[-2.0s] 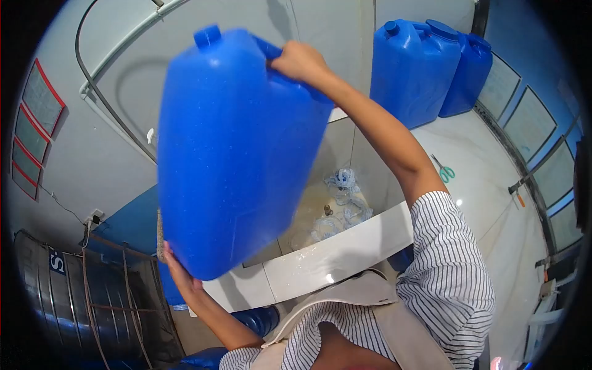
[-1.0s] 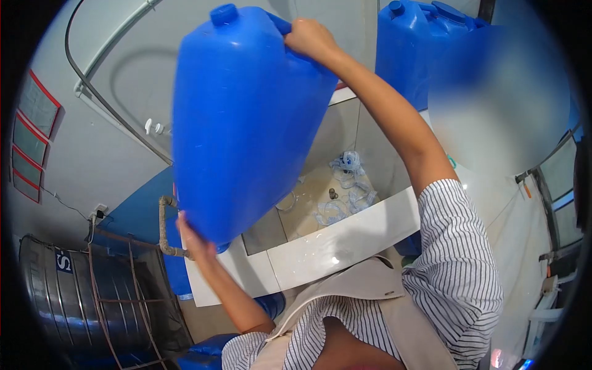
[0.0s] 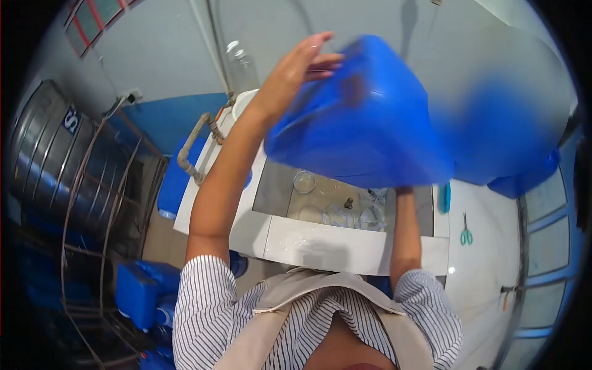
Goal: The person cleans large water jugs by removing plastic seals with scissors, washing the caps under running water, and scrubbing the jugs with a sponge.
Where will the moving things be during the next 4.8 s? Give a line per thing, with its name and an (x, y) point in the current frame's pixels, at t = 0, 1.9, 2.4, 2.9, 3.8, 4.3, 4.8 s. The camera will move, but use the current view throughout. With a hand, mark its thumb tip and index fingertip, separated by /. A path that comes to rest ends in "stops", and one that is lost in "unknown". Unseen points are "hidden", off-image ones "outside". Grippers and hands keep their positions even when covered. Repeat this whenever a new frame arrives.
large blue water jug: (361, 125) hidden hidden (389, 120) (363, 173) (383, 193) (384, 192)
small white cap: (236, 171) (236, 171) (236, 171) (236, 171) (238, 168) (384, 137) (388, 131)
orange valve handle: hidden (214, 126) (219, 134) (228, 143) stops
left hand: (299, 42)/(315, 41) (219, 128)/(207, 122) (228, 135)/(219, 128) (271, 124)/(265, 115) (246, 170)/(245, 162) (389, 128)/(391, 128) (389, 128)/(392, 129)

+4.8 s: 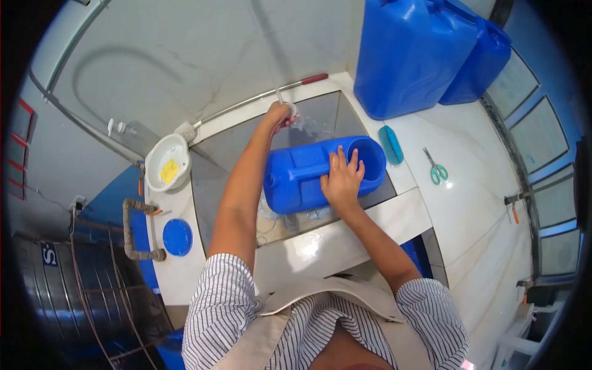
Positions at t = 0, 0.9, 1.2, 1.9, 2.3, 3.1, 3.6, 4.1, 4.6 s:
large blue water jug: (319, 176) (306, 176) (310, 178) (323, 191) (323, 191) (323, 191) (323, 191) (323, 187) (292, 192)
small white cap: (290, 111) (255, 187) (256, 187) (288, 210) (288, 210) (288, 210) (288, 210) (285, 210) (229, 205)
round blue lid: (178, 237) (178, 237) (178, 237) (179, 232) (248, 136) (279, 131) (276, 99) (285, 104) (281, 119)
left hand: (288, 108)/(293, 107) (258, 198)/(255, 179) (247, 184)/(250, 175) (192, 235)/(164, 220) (229, 128)/(252, 128) (276, 110)/(281, 112) (275, 124)/(276, 115) (334, 202)/(328, 192) (275, 205)/(269, 197)
right hand: (327, 174)/(334, 154) (309, 176)/(314, 161) (314, 180)/(319, 165) (349, 186)/(348, 181) (270, 86)/(267, 91) (267, 88)/(267, 92) (291, 117)/(286, 114) (291, 127)/(280, 123) (275, 109)/(272, 110)

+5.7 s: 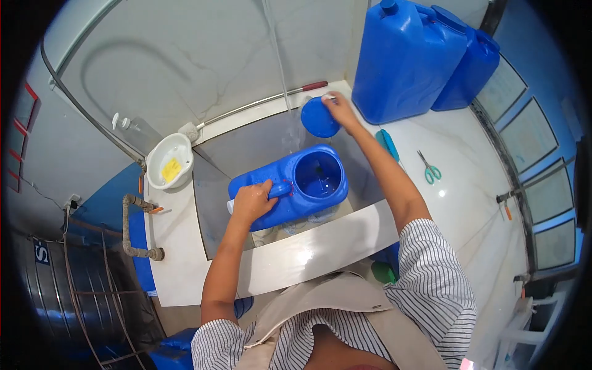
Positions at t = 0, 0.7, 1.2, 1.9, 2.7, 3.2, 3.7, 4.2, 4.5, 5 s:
large blue water jug: (289, 188) (296, 180) (312, 183) (440, 115) (501, 112) (492, 125) stops
small white cap: (231, 206) (235, 197) (262, 195) (422, 113) (507, 72) (503, 68) stops
round blue lid: (320, 117) (327, 153) (371, 114) (453, 44) hidden hidden hidden hidden hidden hidden
light blue jug with wide lid: hidden hidden hidden hidden hidden (231, 368) (231, 368) (231, 368) (238, 365) outside
small green cap: hidden hidden hidden hidden hidden hidden hidden outside (247, 369) hidden
teal scrub brush: (388, 145) (388, 145) (388, 145) (420, 163) (453, 212) stops
small plastic cap seal: hidden hidden hidden hidden hidden hidden hidden hidden (246, 369) outside
left hand: (276, 199)/(269, 191) (288, 182)/(280, 173) (299, 181)/(292, 172) (407, 48)/(389, 28) (454, 83)/(456, 70) (245, 234)/(239, 222) (202, 365)/(199, 363) outside (229, 369)/outside outside
right hand: (325, 98)/(327, 95) (308, 169)/(307, 136) (314, 157)/(320, 124) (425, 169)/(425, 157) (456, 143)/(458, 125) (345, 138)/(349, 123) (165, 321)/(156, 309) (162, 311)/(154, 297) (164, 307)/(154, 293) (170, 314)/(162, 296)

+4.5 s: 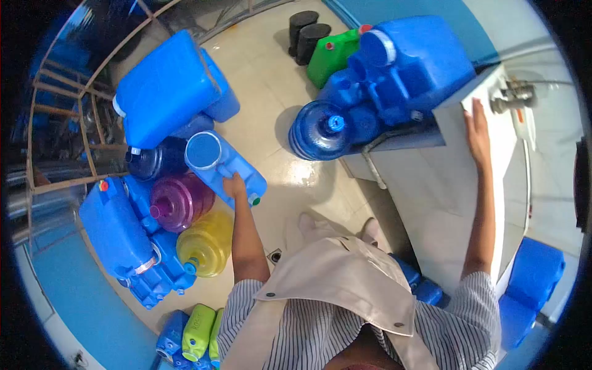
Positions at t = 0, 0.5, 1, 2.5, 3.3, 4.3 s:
light blue jug with wide lid: (225, 171) (343, 139) (573, 181) (502, 243) stops
teal-handled scissors: (480, 291) (480, 291) (480, 291) (462, 324) (515, 202) (515, 208)
small green cap: (255, 200) hidden hidden (519, 236) stops
wide plastic lid seal: (208, 166) hidden hidden (519, 274) stops
small plastic cap seal: (253, 198) outside hidden (517, 237) stops
left hand: (234, 172)/(230, 177) (460, 340)/(449, 311) unknown
right hand: (467, 113)/(475, 98) (462, 122)/(466, 105) (533, 219)/(530, 212) (465, 328)/(467, 327) (532, 239)/(533, 236) (531, 237)/(531, 237)

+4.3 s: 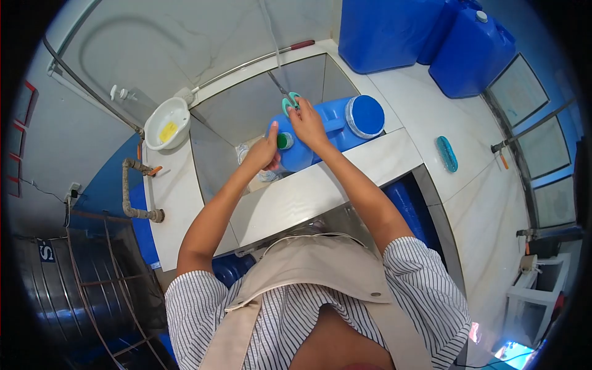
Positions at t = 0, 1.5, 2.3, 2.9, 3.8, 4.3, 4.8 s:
light blue jug with wide lid: (326, 131) (323, 131) (323, 131) (323, 131) (323, 131) (320, 130) (299, 135)
teal-handled scissors: (286, 95) (259, 150) (241, 133) (232, 111) (328, 70) (398, 96) (351, 98)
small green cap: (283, 141) (240, 137) (237, 140) (234, 142) (314, 162) (349, 170) (349, 170)
wide plastic lid seal: (352, 125) (346, 120) (346, 120) (346, 120) (356, 124) (362, 126) (324, 123)
small plastic cap seal: (290, 141) (236, 130) (245, 134) hidden hidden hidden hidden
left hand: (285, 139)/(277, 152) (239, 137)/(235, 134) (251, 140)/(249, 132) (227, 142)/(225, 125) (314, 160)/(315, 152) (357, 129)/(353, 102) (330, 142)/(316, 110)
right hand: (289, 108)/(295, 99) (271, 142)/(267, 171) (264, 140)/(260, 128) (248, 125)/(247, 112) (320, 81)/(326, 78) (381, 102)/(382, 109) (354, 98)/(353, 123)

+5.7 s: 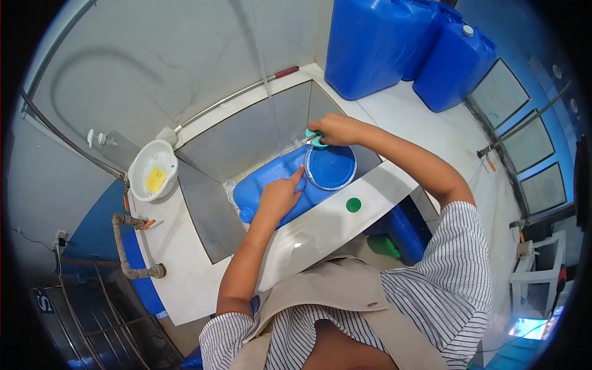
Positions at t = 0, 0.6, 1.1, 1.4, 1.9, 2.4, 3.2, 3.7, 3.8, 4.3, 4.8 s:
light blue jug with wide lid: (289, 183) (284, 179) (254, 178) (261, 175) (254, 184) (235, 184) (268, 173) (253, 167) (255, 165) (245, 174) (243, 179)
teal-handled scissors: (312, 139) (340, 114) (340, 97) (351, 107) (378, 128) stops
yellow sponge: (156, 179) (156, 179) (156, 179) (156, 179) (156, 179) (144, 177) (200, 173) (248, 171) (252, 175) (271, 191) (254, 194)
wide plastic lid seal: (308, 163) (339, 137) hidden hidden hidden hidden hidden hidden hidden hidden hidden
left hand: (299, 194)/(301, 168) (289, 189)/(286, 166) (225, 177)/(216, 173) (234, 173)/(222, 165) (228, 178)/(217, 182) (218, 190)/(213, 185) (273, 165)/(260, 169) (231, 160)/(225, 172) (233, 157)/(225, 171) (212, 166)/(210, 180) (206, 179)/(211, 190)
right hand: (323, 140)/(320, 134) (340, 122)/(346, 121) (348, 101)/(348, 98) (353, 115)/(359, 102) (197, 147)/(202, 137) (145, 179)/(141, 175) (250, 156)/(254, 151) (256, 175)/(247, 161) (244, 188)/(232, 179) (274, 197)/(268, 194) (261, 192)/(252, 189)

